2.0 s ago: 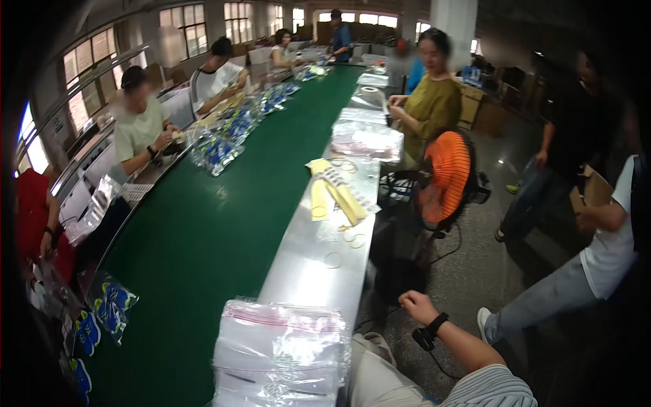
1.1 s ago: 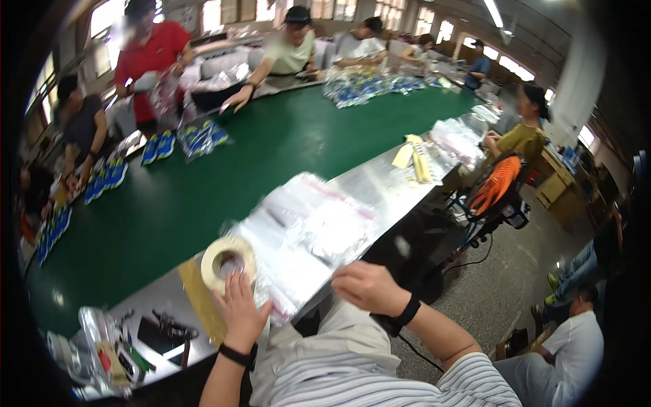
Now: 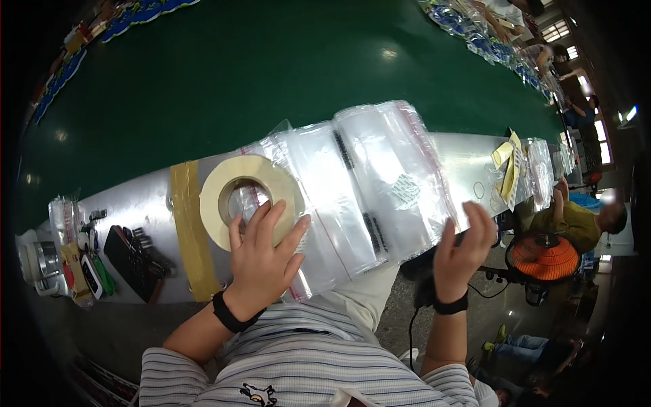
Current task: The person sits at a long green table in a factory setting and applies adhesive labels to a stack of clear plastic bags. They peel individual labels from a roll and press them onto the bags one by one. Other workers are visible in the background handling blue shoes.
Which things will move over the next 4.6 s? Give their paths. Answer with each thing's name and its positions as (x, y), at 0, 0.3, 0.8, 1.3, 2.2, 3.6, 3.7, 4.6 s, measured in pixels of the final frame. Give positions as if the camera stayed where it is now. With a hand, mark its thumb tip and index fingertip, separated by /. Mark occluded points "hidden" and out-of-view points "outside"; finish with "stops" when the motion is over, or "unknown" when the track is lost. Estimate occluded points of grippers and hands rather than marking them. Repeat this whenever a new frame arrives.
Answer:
roll of adhesive labels: (249, 201) (248, 201) (244, 200) (239, 209) (192, 212) stops
left hand: (298, 256)/(305, 221) (286, 251)/(278, 212) (257, 254)/(254, 222) (251, 261)/(248, 234) (198, 257)/(187, 232) (223, 275)/(215, 273) (222, 277)/(215, 279) (223, 286)/(219, 282)
right hand: (446, 219)/(467, 204) (352, 224)/(355, 204) (429, 201)/(439, 185) (431, 190)/(449, 174) (411, 198)/(435, 200) (291, 292)/(288, 288) (290, 290)/(289, 285) (297, 276)/(291, 275)

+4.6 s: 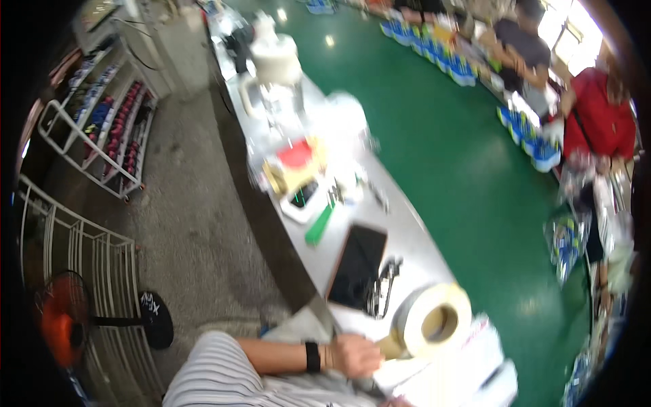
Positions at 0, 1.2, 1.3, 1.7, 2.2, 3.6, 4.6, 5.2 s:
roll of adhesive labels: (435, 322) (435, 322) (435, 322) (435, 322) (438, 327) (429, 307) (436, 322) (436, 318)
bundled black cable: (382, 289) (353, 203) stops
clear plastic bag with red strip: (496, 387) (496, 387) (496, 387) (496, 387) (496, 387) (496, 387) (496, 387) (467, 399)
left hand: (378, 364)/(378, 358) (335, 233)/(357, 212) (329, 231)/(352, 212) (359, 357)/(382, 335) (402, 370)/(405, 366) (402, 331)/(424, 330) outside (383, 405)/(406, 403)
right hand: (393, 398)/(398, 397) (390, 397)/(393, 398) (390, 397)/(393, 398) (386, 404)/(389, 403) outside/(349, 392) (346, 393)/(348, 393) (383, 405)/(385, 396) outside

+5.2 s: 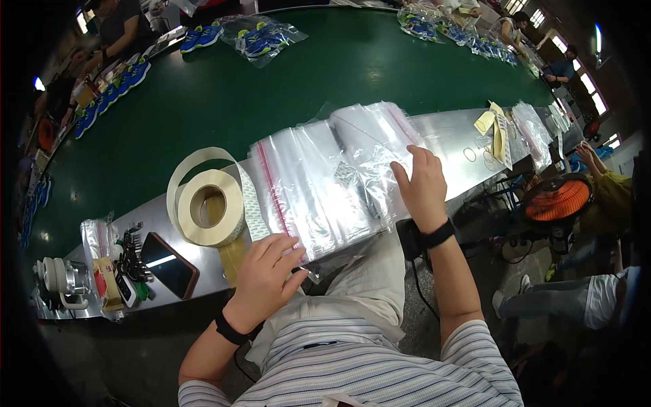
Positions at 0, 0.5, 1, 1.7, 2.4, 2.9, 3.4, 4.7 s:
clear plastic bag with red strip: (361, 168) (387, 162) stops
small green-printed label: hidden hidden hidden hidden hidden (310, 286) (304, 284) (325, 207)
left hand: (301, 276)/(300, 253) (293, 268)/(293, 237) (272, 280)/(262, 249) (283, 290)/(255, 249) (300, 319)/(305, 301) (297, 296)/(291, 280) (288, 290)/(287, 284) (317, 279)/(296, 241)
right hand: (394, 169)/(403, 159) (439, 180)/(447, 166) (350, 251)/(344, 242) (309, 242)/(312, 241) (311, 269)/(311, 252) (312, 292)/(306, 282) (304, 289)/(298, 277) (314, 199)/(324, 197)

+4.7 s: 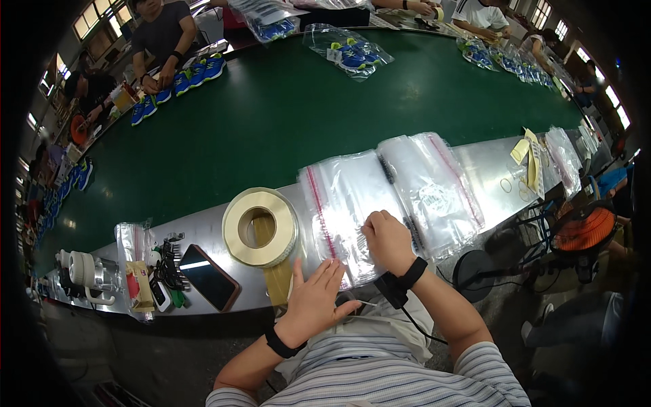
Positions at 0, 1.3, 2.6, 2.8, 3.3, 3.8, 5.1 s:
roll of adhesive labels: (259, 228) (259, 228) (259, 228) (259, 228) (259, 228) (258, 228) (229, 232)
clear plastic bag with red strip: (351, 212) (358, 214) (431, 190) stops
small green-printed label: (366, 232) hidden hidden (438, 192) stops
left hand: (358, 303)/(341, 266) (336, 200)/(366, 201) (350, 247)/(341, 225) (329, 312)/(321, 308) (307, 313)/(294, 316) (321, 322)/(328, 313) (346, 306)/(339, 276)
right hand: (360, 227)/(369, 225) (369, 229)/(372, 225) (467, 210)/(468, 204) (453, 225)/(458, 208) (370, 286)/(368, 278) (340, 318)/(335, 310) (351, 298)/(346, 297)

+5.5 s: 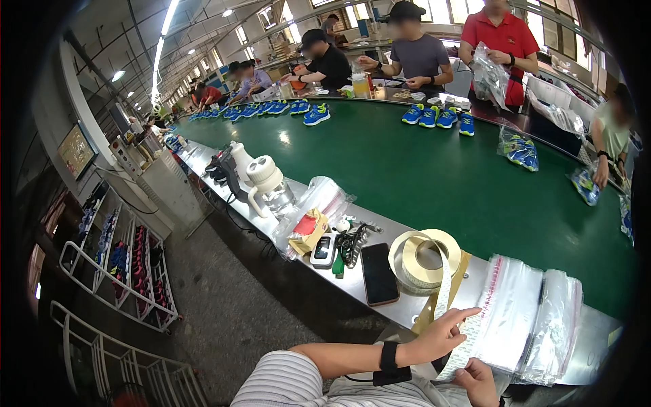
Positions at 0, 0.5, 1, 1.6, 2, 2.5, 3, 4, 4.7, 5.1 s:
clear plastic bag with red strip: (507, 312) (507, 312) (507, 312) (507, 312) (507, 312) (507, 312) (507, 312) (512, 313) (558, 322) (551, 329)
small green-printed label: hidden hidden (459, 343) (458, 347) (492, 341) (500, 324) (500, 326) hidden hidden (556, 331)
left hand: (464, 339)/(478, 311) (465, 344)/(477, 316) (455, 324)/(459, 310) (454, 348)/(454, 344) (473, 342)/(480, 326) (462, 361)/(476, 335) (464, 351)/(477, 333) (518, 292)/(518, 312) (476, 342)/(483, 328) (407, 352)/(400, 354)
right hand: (459, 371)/(455, 370) (473, 344)/(470, 348) (465, 355)/(462, 353) (458, 360)/(458, 354) (488, 346)/(494, 341) (496, 323)/(504, 324) (504, 323)/(507, 326) (506, 341)/(525, 322) (570, 362)/(566, 366) (574, 364)/(581, 365)

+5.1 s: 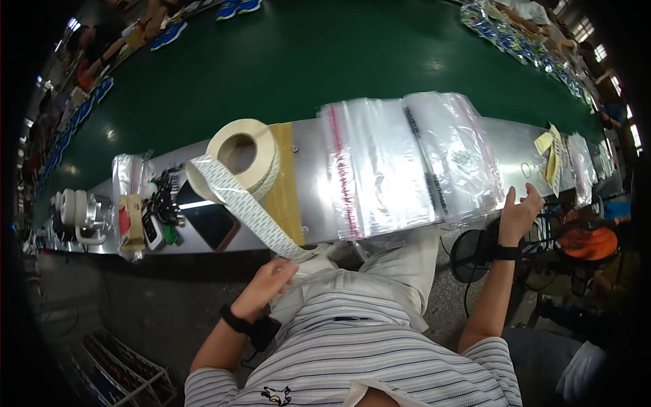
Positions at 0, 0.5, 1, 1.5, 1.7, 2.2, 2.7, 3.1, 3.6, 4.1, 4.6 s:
small green-printed label: hidden (345, 265) (359, 237) (349, 234) (343, 240) (344, 240) (365, 206) (376, 187) (374, 181) hidden hidden
left hand: (296, 266)/(296, 268) (279, 219)/(300, 221) (338, 253)/(333, 242) (348, 259)/(345, 239) (336, 250)/(335, 239) (345, 249)/(342, 239) (356, 254)/(355, 222) (360, 258)/(350, 211) (361, 251)/(351, 210) (373, 131)/(399, 152) (396, 150)/(404, 157)
right hand: (511, 187)/(521, 185) (349, 282)/(339, 271) (372, 237)/(370, 232) (359, 246)/(359, 218) (355, 247)/(350, 221) (354, 250)/(350, 227) (372, 207)/(371, 194) (370, 187)/(382, 182) (365, 182)/(378, 177) (386, 175)/(385, 171) (406, 176)/(406, 162)

